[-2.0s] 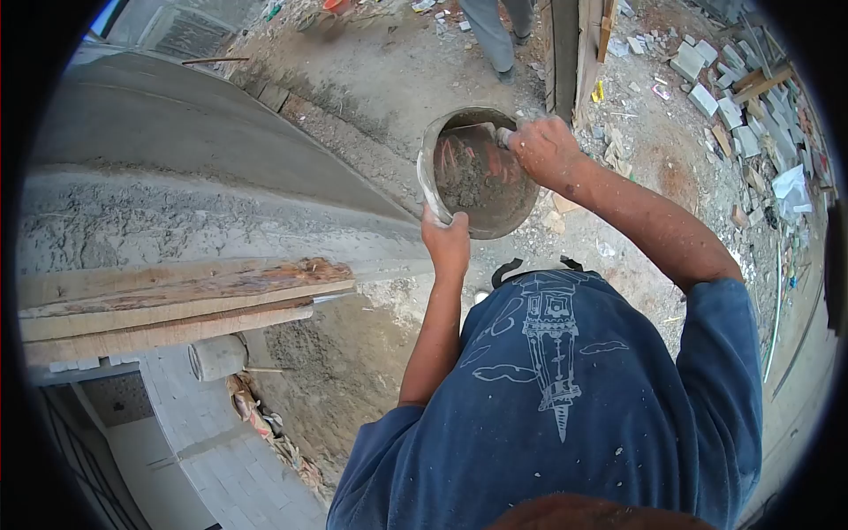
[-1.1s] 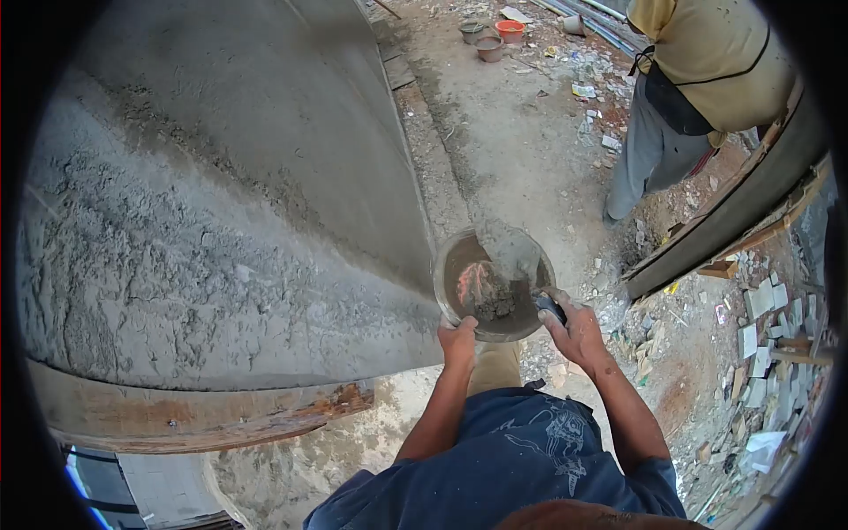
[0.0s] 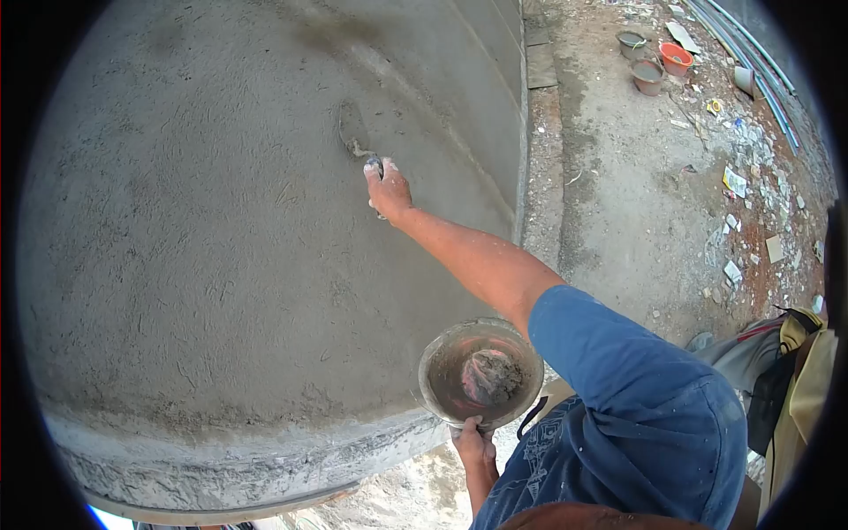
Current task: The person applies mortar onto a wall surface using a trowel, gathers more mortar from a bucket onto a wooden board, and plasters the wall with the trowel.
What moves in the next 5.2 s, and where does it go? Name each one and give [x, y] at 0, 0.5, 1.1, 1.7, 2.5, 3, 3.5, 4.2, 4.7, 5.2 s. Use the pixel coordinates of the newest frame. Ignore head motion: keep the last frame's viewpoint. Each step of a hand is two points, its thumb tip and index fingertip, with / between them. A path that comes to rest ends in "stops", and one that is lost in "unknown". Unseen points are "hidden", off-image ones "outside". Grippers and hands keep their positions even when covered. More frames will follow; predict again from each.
mortar-coated plastic bucket: [481, 374] [482, 336] [503, 231] [506, 117] [528, 12] [515, 16] outside outside stops
steel trowel with dark handle: [358, 146] [394, 145] [394, 129] [595, 101] [616, 34] [622, 12] outside outside outside outside
left hand: [477, 419]/[462, 406] [479, 372]/[465, 364] [492, 261]/[484, 258] [506, 131]/[506, 135] [522, 15]/[523, 19] [517, 15]/[517, 20] outside outside stops
right hand: [372, 166]/[387, 157] [403, 165]/[409, 167] [408, 147]/[419, 143] [602, 103]/[609, 111] [639, 112]/[637, 118] [622, 14]/[626, 18] [609, 2]/[612, 5] outside outside outside

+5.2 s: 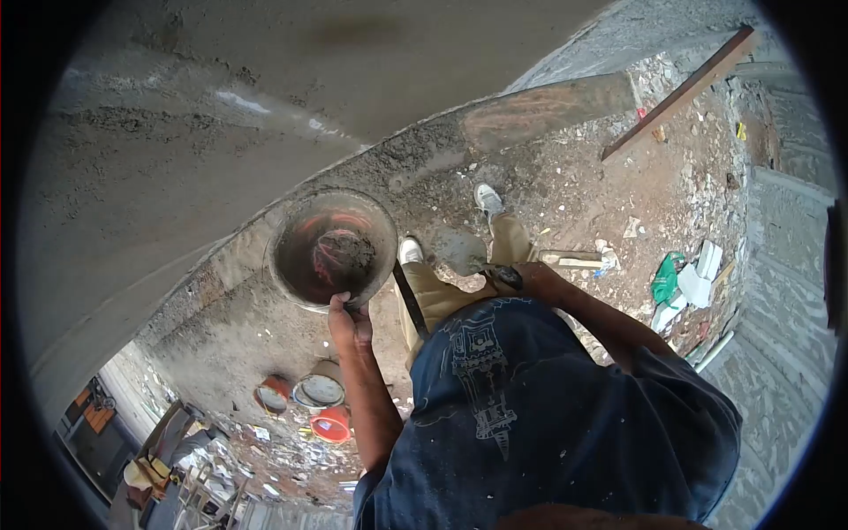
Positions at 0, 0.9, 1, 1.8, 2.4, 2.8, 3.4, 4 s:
mortar-coated plastic bucket: [333, 250] [399, 221] [398, 225] [395, 220] stops
steel trowel with dark handle: [474, 261] [502, 114] [480, 123] [474, 171] [452, 144] [454, 145] [456, 138] [459, 149]
left hand: [347, 295]/[340, 280] [404, 239]/[402, 237] [396, 240]/[396, 240] [383, 234]/[382, 239] stops
right hand: [509, 290]/[513, 275] [494, 128]/[499, 130] [477, 142]/[483, 140] [481, 185]/[483, 186] [448, 161]/[456, 153] [455, 168]/[459, 158] [444, 154]/[449, 151] [461, 173]/[466, 168]

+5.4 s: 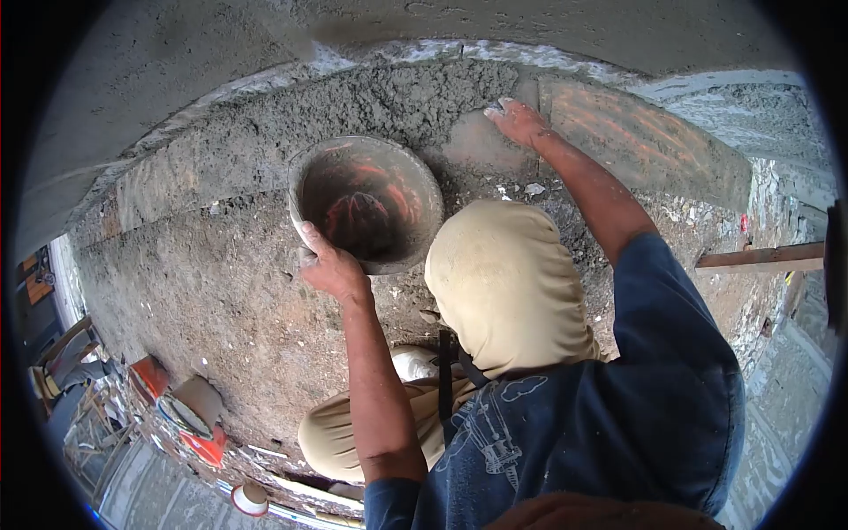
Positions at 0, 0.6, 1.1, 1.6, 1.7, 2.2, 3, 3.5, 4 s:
mortar-coated plastic bucket: [366, 207] [363, 208] [259, 254] [246, 259] [244, 258] [240, 268] stops
steel trowel with dark handle: [480, 114] [435, 132] [507, 127] [457, 115] [420, 107] [439, 128] [465, 160] [441, 112] [472, 129]
left hand: [304, 224]/[318, 224] [295, 230]/[311, 229] [223, 283]/[241, 295] [204, 286]/[229, 295] [203, 283]/[229, 294] [203, 284]/[226, 299] [195, 288]/[216, 294] [198, 290]/[214, 293] [202, 288]/[211, 288]
right hand: [489, 112]/[504, 100] [476, 174]/[483, 144] [497, 175]/[519, 158] [447, 148]/[457, 140] [426, 145]/[430, 137] [249, 38]/outside [463, 200]/[472, 201] [436, 138]/[445, 145] [469, 161]/[488, 160]

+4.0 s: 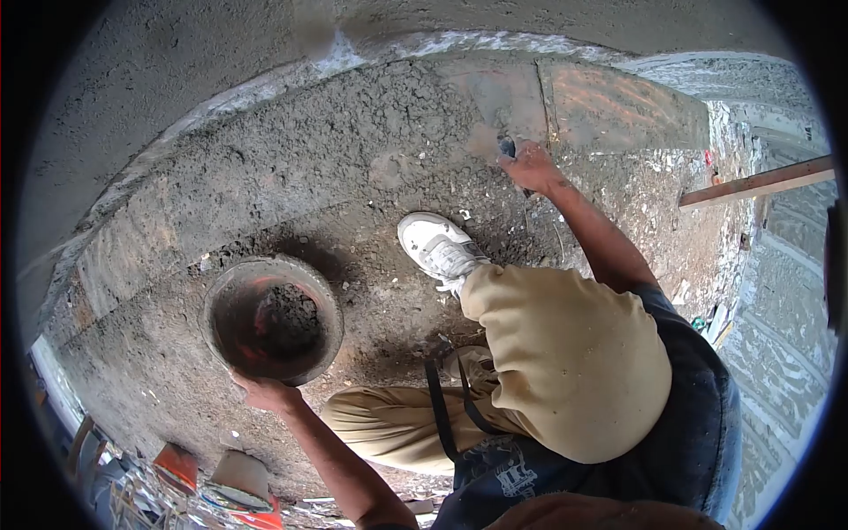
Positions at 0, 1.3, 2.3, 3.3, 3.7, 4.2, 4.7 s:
mortar-coated plastic bucket: [273, 322] [292, 257] [298, 300] [311, 227] [298, 286] [296, 306] [296, 314]
steel trowel with dark handle: [500, 121] [435, 121] [493, 167] [378, 120] [407, 147] [371, 160] [308, 218]
left hand: [235, 366]/[240, 360] [297, 329]/[293, 314] [311, 355]/[302, 337] [321, 280]/[310, 268] [312, 345]/[307, 329] [311, 361]/[308, 347] [311, 365]/[311, 354]
right hand: [505, 153]/[518, 150] [451, 130]/[463, 116] [523, 167]/[520, 146] [407, 139]/[409, 103] [462, 158]/[460, 133] [409, 168]/[411, 141] [333, 211]/[332, 184]

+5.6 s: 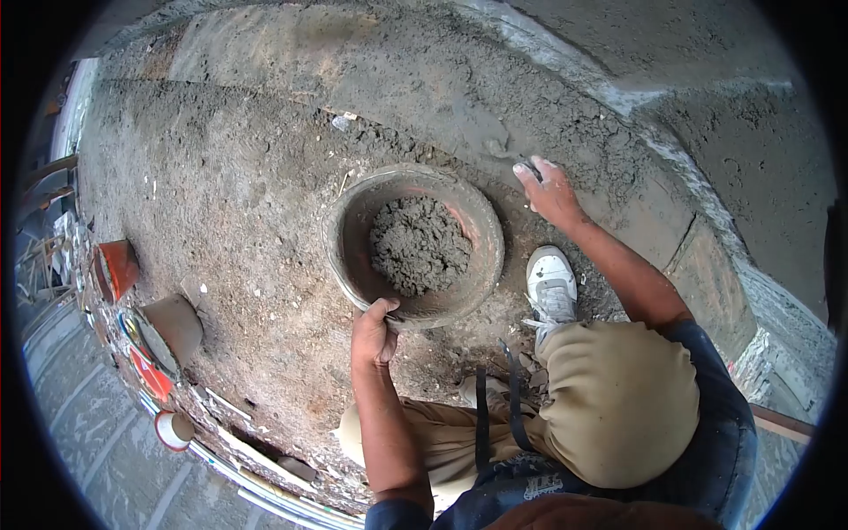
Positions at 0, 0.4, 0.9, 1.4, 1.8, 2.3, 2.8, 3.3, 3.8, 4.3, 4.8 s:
mortar-coated plastic bucket: [415, 245] [415, 246] [415, 245] [416, 246] [416, 244] [416, 246] [419, 244] [424, 242] [432, 238] [437, 238] [471, 223]
steel trowel with dark handle: [497, 147] [507, 111] [451, 125] [387, 73] [425, 79] [375, 94] [556, 143] [506, 128] [572, 140] [586, 159] [614, 175]
left hand: [392, 302]/[389, 284] [391, 302]/[388, 285] [394, 301]/[388, 282] [394, 300]/[388, 283] [394, 301]/[389, 285] [392, 301]/[391, 286] [397, 301]/[397, 288] [407, 299]/[405, 285] [414, 298]/[413, 284] [421, 297]/[418, 283] [450, 285]/[449, 279]
right hand: [519, 172]/[531, 159] [522, 145]/[535, 139] [483, 134]/[496, 116] [395, 104]/[414, 89] [431, 107]/[440, 105] [402, 109]/[415, 103] [558, 173]/[549, 180] [517, 153]/[520, 149] [571, 163]/[559, 172] [602, 185]/[582, 182] [621, 191]/[628, 183]

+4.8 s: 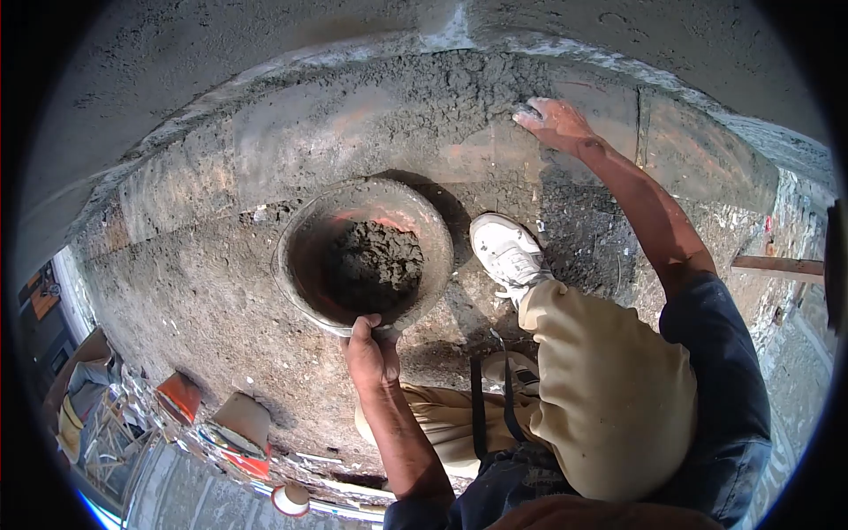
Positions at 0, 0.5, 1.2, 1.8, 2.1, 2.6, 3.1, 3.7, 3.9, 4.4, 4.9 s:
mortar-coated plastic bucket: [364, 257] [389, 224] [383, 244] [386, 232] [382, 239] [383, 266] [385, 260] [392, 232] stops
steel trowel with dark handle: [507, 109] [496, 101] [500, 178] [456, 92] [467, 163] [438, 141] [443, 109] [549, 152] [550, 153] [572, 151] [557, 110]
left hand: [372, 318]/[370, 313] [394, 283]/[383, 270] [389, 303]/[386, 296] [397, 279]/[369, 267] [383, 286]/[375, 277] [387, 323]/[396, 306] [389, 321]/[390, 308] [397, 294]/[395, 285] [401, 294]/[393, 278] stops
right hand: [519, 123]/[532, 105] [521, 119]/[538, 95] [532, 185]/[530, 157] [473, 107]/[486, 84] [486, 179]/[487, 146] [474, 171]/[482, 145] [463, 119]/[459, 136] [585, 165]/[588, 142] [588, 169]/[593, 145] [606, 164]/[612, 143] [574, 118]/[592, 108]

